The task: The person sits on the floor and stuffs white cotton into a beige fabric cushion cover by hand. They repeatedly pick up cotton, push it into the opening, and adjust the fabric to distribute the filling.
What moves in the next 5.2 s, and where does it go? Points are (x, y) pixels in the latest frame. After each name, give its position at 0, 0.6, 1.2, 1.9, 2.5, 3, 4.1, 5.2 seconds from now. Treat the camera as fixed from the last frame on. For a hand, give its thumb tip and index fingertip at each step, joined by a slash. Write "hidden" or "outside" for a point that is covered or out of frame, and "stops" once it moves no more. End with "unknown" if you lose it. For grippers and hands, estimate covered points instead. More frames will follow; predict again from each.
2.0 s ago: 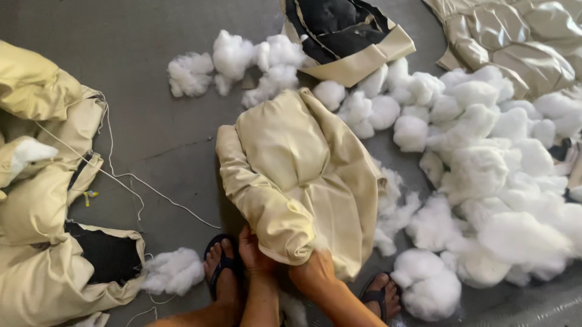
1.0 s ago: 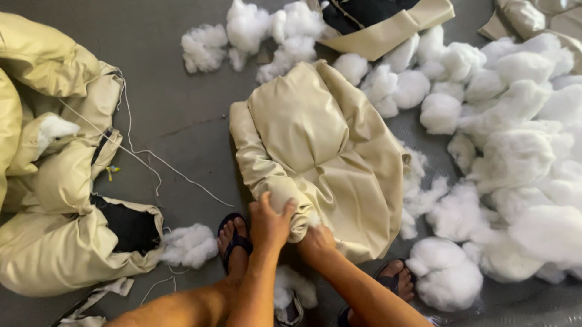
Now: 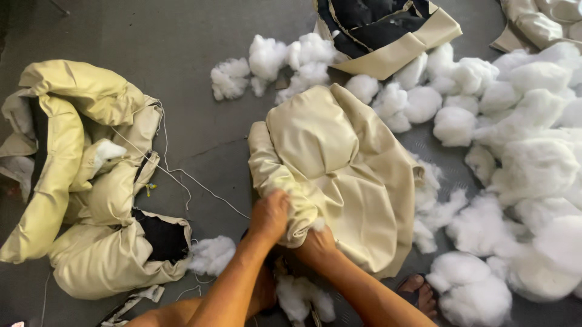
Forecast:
beige fabric cushion cover: (333, 174) (330, 168) (331, 173) (324, 169) (338, 184) (332, 169) (325, 165) (320, 174)
left hand: (291, 198)/(289, 199) (313, 196)/(309, 200) (256, 179)/(277, 170) (235, 163)/(258, 159) (271, 168)/(264, 173) (245, 156)/(258, 154) (296, 207)/(294, 208) (259, 235)/(273, 228)
right hand: (290, 232)/(289, 211) (283, 212)/(283, 196) (319, 234)/(320, 220) (325, 249)/(323, 237) (320, 261)/(318, 253) (315, 256)/(312, 252) (303, 237)/(305, 230) (282, 263)/(282, 261)

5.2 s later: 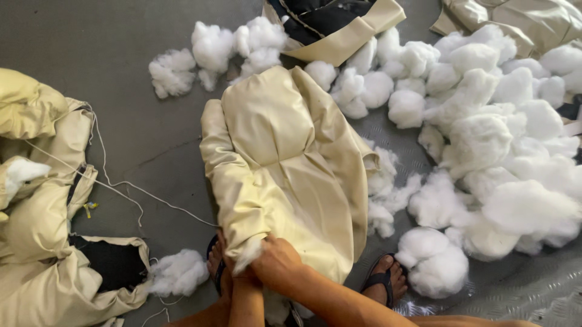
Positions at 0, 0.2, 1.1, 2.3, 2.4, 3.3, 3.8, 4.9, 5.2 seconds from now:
beige fabric cushion cover: (286, 168) (281, 174) (294, 178) (287, 172) (284, 167) (268, 168) (266, 168) (283, 153) (281, 152)
white cotton clump: (400, 195) (400, 195) (400, 195) (400, 195) (400, 195) (381, 205) (349, 182) (284, 215) (295, 227)
left hand: (229, 240)/(243, 230) (230, 270)/(241, 260) (300, 169)/(292, 139) (231, 207)/(243, 200) (212, 209)/(225, 197) (194, 205)/(208, 195) (255, 211)/(223, 178) (271, 195)/(265, 183) (244, 190)/(236, 181)
right hand: (257, 266)/(257, 264) (237, 274)/(240, 273) (271, 291)/(276, 293) (268, 267)/(262, 259) (285, 263)/(266, 249) (396, 196)/(402, 191) (360, 171)/(356, 157) (299, 185)/(292, 161) (283, 206)/(285, 170)

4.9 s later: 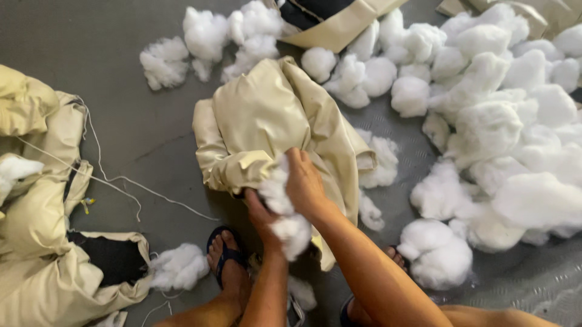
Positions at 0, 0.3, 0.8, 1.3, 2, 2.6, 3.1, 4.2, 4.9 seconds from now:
white cotton clump: (284, 209) (295, 222) (275, 185) (288, 185) (278, 201) (261, 187) (260, 193) hidden hidden
left hand: (270, 189)/(264, 176) (243, 184)/(234, 174) (272, 186)/(271, 180) (274, 183)/(270, 171) (265, 186)/(267, 175) (250, 196)/(245, 187) (250, 198)/(249, 180) (250, 197)/(251, 191) (268, 201)/(270, 196)
right hand: (298, 177)/(291, 153) (282, 200)/(284, 163) (303, 192)/(300, 169) (293, 185)/(293, 169) (295, 203)/(287, 193) (264, 205)/(263, 179) (266, 202)/(261, 173) (273, 222)/(262, 196) (273, 223)/(269, 204)

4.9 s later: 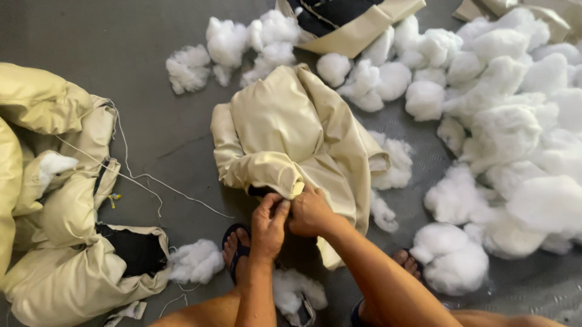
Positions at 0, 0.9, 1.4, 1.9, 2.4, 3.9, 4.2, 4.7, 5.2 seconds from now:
left hand: (282, 200)/(283, 195) (268, 196)/(279, 187) (263, 177)/(273, 174) (276, 188)/(287, 180) (271, 186)/(283, 177) (263, 193)/(275, 183) (284, 209)/(293, 202) (280, 195)/(273, 192) (303, 209)/(299, 212)
right hand: (286, 222)/(282, 204) (296, 207)/(303, 207) (287, 220)/(294, 215) (298, 210)/(292, 190) (300, 223)/(297, 216) (290, 220)/(286, 211) (289, 226)/(289, 217) (280, 226)/(273, 215) (278, 209)/(268, 209)

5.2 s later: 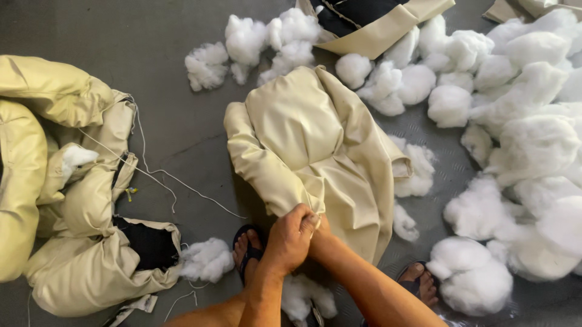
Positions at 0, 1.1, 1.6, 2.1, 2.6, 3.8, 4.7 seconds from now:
beige fabric cushion cover: (315, 163) (316, 164) (314, 164) (319, 154) (316, 163) (328, 158) (333, 161)
left hand: (315, 215)/(311, 216) (268, 192)/(277, 184) (269, 197)/(282, 186) (286, 157)/(296, 157) (276, 174)/(283, 174) (267, 134)/(272, 136) (277, 137)/(272, 129)
right hand: (289, 212)/(279, 211) (285, 235)/(292, 221) (302, 215)/(305, 210) (309, 232)/(301, 218) (297, 233)/(298, 224) (360, 235)/(363, 217) (409, 241)/(402, 240)

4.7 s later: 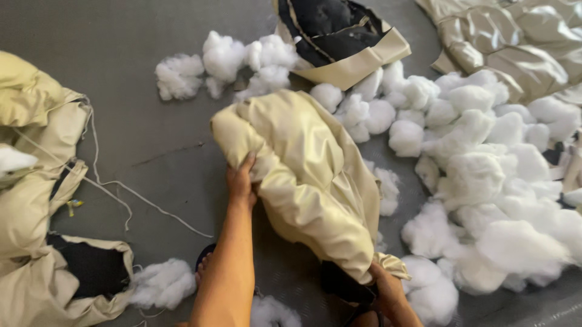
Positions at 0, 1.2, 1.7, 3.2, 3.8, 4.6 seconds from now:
beige fabric cushion cover: (302, 182) (312, 179) (320, 182) (329, 169) (330, 165) (331, 173)
left hand: (249, 155)/(243, 147) (246, 140)/(232, 134) (214, 167)/(248, 152) (288, 177)/(302, 164) (302, 173)/(311, 161) (310, 180)/(304, 165)
right hand: (370, 260)/(363, 260) (401, 224)/(402, 228) (442, 221)/(434, 220) (310, 175)/(321, 158) (330, 172)/(343, 178) (320, 171)/(329, 169)

